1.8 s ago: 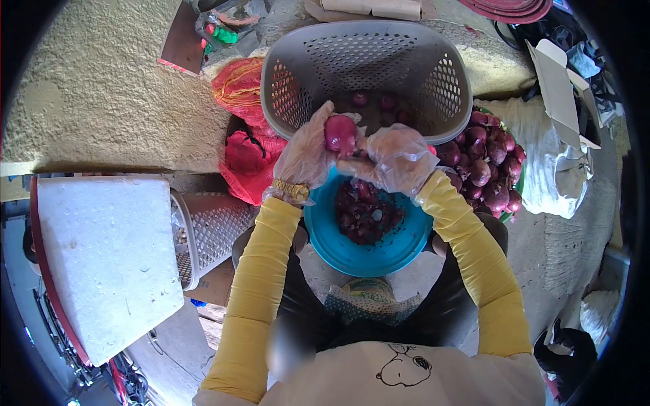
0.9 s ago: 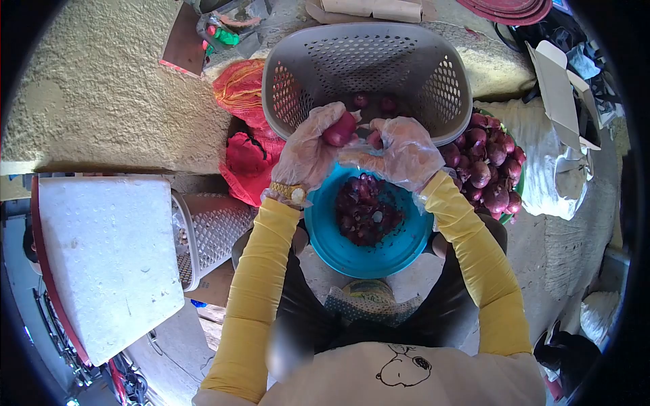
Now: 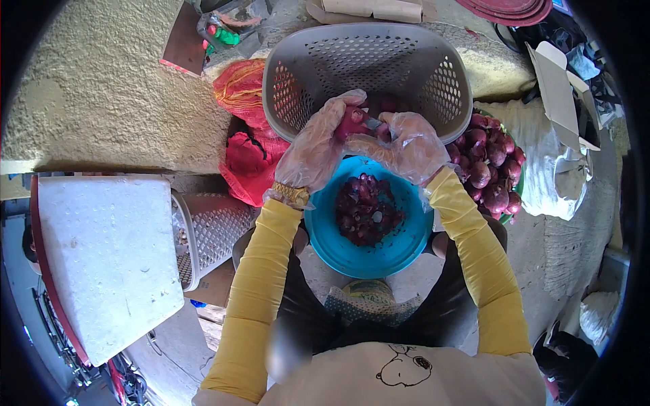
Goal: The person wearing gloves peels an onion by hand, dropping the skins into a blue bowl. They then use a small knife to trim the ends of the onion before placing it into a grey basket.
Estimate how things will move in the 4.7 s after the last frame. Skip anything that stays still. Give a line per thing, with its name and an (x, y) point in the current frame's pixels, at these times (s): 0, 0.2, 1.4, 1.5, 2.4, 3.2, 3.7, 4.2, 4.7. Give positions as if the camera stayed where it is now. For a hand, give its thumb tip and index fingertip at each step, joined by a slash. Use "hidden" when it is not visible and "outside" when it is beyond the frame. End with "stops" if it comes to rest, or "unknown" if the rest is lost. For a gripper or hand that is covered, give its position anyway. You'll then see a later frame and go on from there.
small red-handled knife: (384, 131) (384, 131) (381, 133) (380, 133) (379, 144) (380, 136) (389, 157) (381, 157) (401, 122)
left hand: (336, 103)/(361, 97) (334, 104)/(359, 98) (330, 103)/(353, 104) (354, 118)/(356, 107) (330, 104)/(350, 108) (345, 114)/(352, 113) (324, 105)/(351, 111) (316, 97)/(350, 103) (331, 92)/(366, 104)
right hand: (355, 151)/(381, 124) (357, 147)/(383, 117) (354, 163)/(384, 137) (355, 158)/(384, 131) (351, 161)/(375, 147) (354, 147)/(382, 136) (349, 190)/(370, 171) (351, 194)/(375, 162) (368, 157)/(398, 117)

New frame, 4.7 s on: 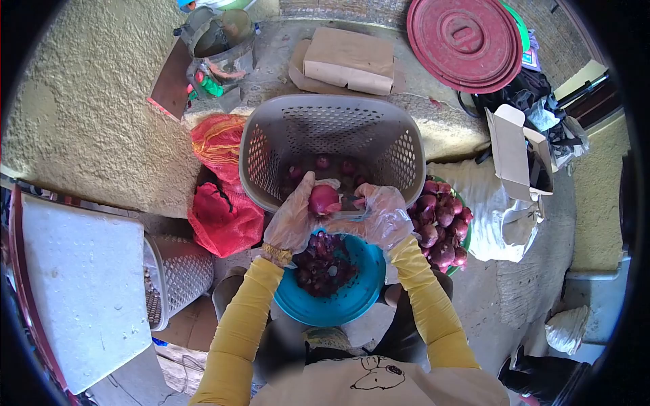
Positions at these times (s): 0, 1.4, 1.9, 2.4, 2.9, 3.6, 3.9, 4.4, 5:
peeled red onion: (324, 200) (306, 185) (310, 183) (298, 179) (310, 185) stops
small red-handled knife: (361, 202) (361, 239) (348, 234) (345, 221) (342, 206) (339, 204) stops
left hand: (305, 174)/(333, 185) (282, 166)/(312, 159) (294, 171)/(310, 155) (278, 164)/(299, 158) (289, 174)/(305, 161) unknown
right hand: (331, 232)/(358, 197) (327, 264)/(341, 247) (332, 248)/(345, 237) (345, 205)/(346, 199) (331, 209)/(328, 183) (330, 206)/(325, 175) stops

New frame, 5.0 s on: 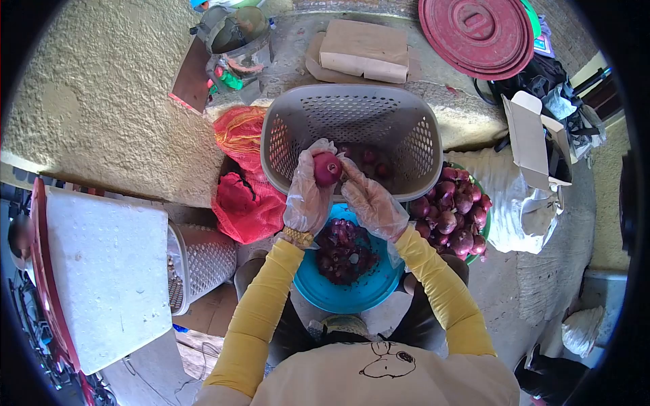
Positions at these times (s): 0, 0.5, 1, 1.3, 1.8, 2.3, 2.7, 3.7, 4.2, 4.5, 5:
peeled red onion: (326, 168) (329, 172) (332, 180) (332, 183) (334, 180) (335, 182) (335, 179) (337, 177) (335, 182) (338, 183) (340, 180)
small red-handled knife: (353, 186) (360, 189) (363, 197) (363, 198) (365, 193) (365, 194) (366, 192) (368, 189) (369, 194) (371, 192) (372, 189)
left hand: (299, 155)/(323, 146) (311, 157)/(334, 152) (314, 154)/(335, 156) (320, 158)/(336, 159) (328, 166)/(338, 162) (330, 186)/(334, 155) (325, 162)/(339, 162) (322, 164)/(336, 168) (325, 170)/(333, 171) (330, 164)/(346, 169) (332, 160)/(353, 169)
right hand: (347, 189)/(342, 162) (350, 194)/(347, 161) (349, 204)/(342, 166) (350, 205)/(343, 171) (354, 199)/(348, 167) (354, 200)/(343, 164) (353, 198)/(344, 168) (356, 194)/(348, 163) (354, 199)/(348, 164) (356, 199)/(348, 166) (358, 194)/(349, 163)

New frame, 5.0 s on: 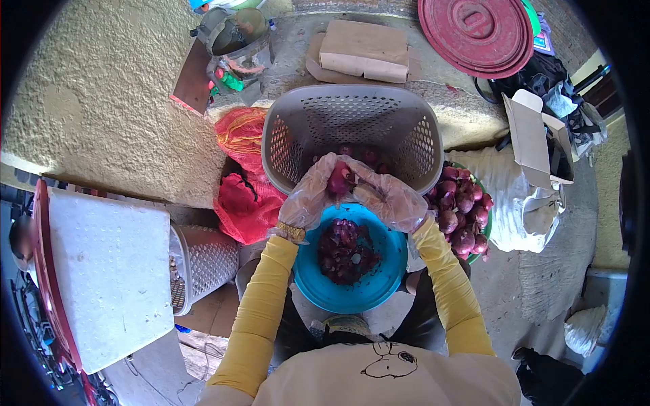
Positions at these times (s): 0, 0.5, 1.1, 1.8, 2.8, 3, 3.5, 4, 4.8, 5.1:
peeled red onion: (340, 180) (340, 182) (347, 180) (339, 185) (334, 186) (333, 188) (328, 183) (339, 191) (331, 183) (315, 172)
small red-handled knife: (372, 189) (370, 190) (374, 186) (372, 191) (371, 193) (370, 194) (367, 189) (372, 185) (376, 191) (367, 216)
left hand: (331, 160)/(353, 169) (325, 161)/(340, 172) (332, 158)/(354, 164) (328, 157)/(349, 176) (328, 156)/(345, 175) (328, 170)/(335, 176) (317, 151)/(337, 169) (336, 166)/(346, 184) (332, 169)/(340, 170) (310, 158)/(316, 153)
right hand: (358, 194)/(349, 163) (354, 198)/(348, 163) (360, 192)/(352, 162) (357, 200)/(349, 170) (354, 202)/(347, 171) (354, 204)/(347, 172) (356, 203)/(343, 173) (350, 195)/(358, 179) (355, 208)/(361, 208) (361, 239)/(372, 222)

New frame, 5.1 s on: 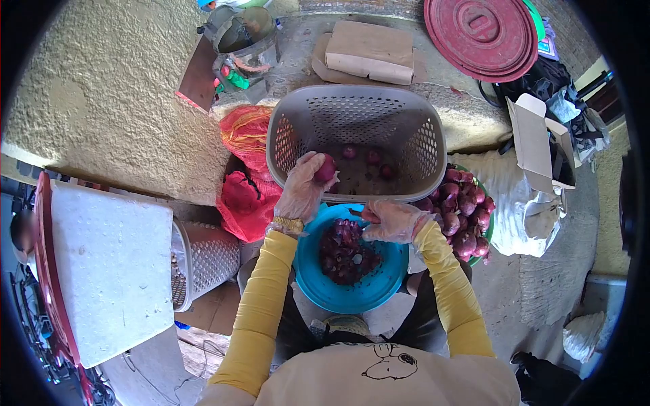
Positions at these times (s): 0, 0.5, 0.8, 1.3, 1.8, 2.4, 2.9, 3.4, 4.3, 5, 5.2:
peeled red onion: (324, 168) (328, 165) (334, 177) (334, 151) stops
small red-handled knife: (370, 216) (369, 230) (368, 232) (367, 234) (398, 211) (479, 182) (509, 184) (396, 170) (381, 193) (376, 188) (379, 184)
unpeeled red onion with sprout: hidden hidden hidden hidden hidden hidden hidden (369, 204) (333, 178) stops
left hand: (315, 157)/(320, 152) (341, 176)/(322, 146) (328, 163)/(335, 165) (312, 157)/(327, 157) (315, 157)/(329, 157) (318, 162)/(332, 162) (325, 160)/(338, 161) (369, 185)/(381, 177) (318, 158)/(337, 165) (324, 161)/(339, 161) (331, 165)/(335, 152)

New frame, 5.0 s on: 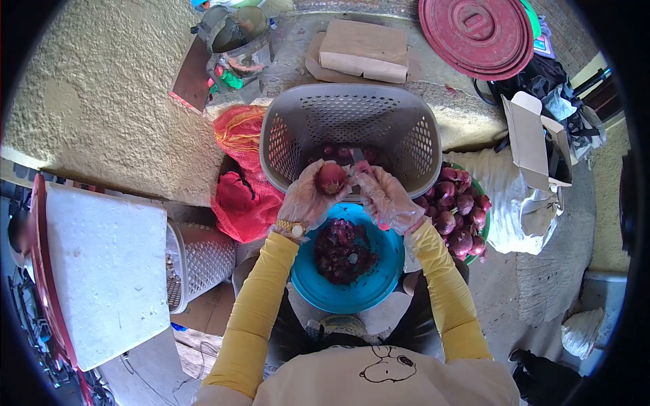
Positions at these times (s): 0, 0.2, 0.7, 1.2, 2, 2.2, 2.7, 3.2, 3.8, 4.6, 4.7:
small red-handled knife: (370, 187) (373, 183) (370, 178) (367, 180) (360, 184) (358, 188) (359, 213) (365, 217) (369, 198) (372, 221) (373, 223)
unpeeled red onion with sprout: (330, 178) (328, 177) (327, 174) (322, 179) (334, 180) (330, 178) (320, 174) (322, 174) (326, 181) (325, 192) (326, 192)
left hand: (318, 161)/(332, 160) (324, 164)/(329, 151) (336, 172)/(333, 160) (308, 155)/(328, 158) (328, 164)/(338, 165) (318, 163)/(330, 162) (311, 155)/(317, 153) (338, 178)/(329, 161) (335, 192)/(326, 168) (335, 206)/(323, 168) (337, 208)/(326, 171)
right hand: (359, 180)/(352, 179) (364, 181)/(358, 168) (370, 174)/(359, 164) (350, 195)/(350, 185) (339, 197)/(345, 188) (338, 200)/(341, 193) (342, 239)/(346, 227) (347, 216)/(348, 224) (369, 173)/(356, 180) (372, 239)/(373, 212) (369, 243)/(375, 215)

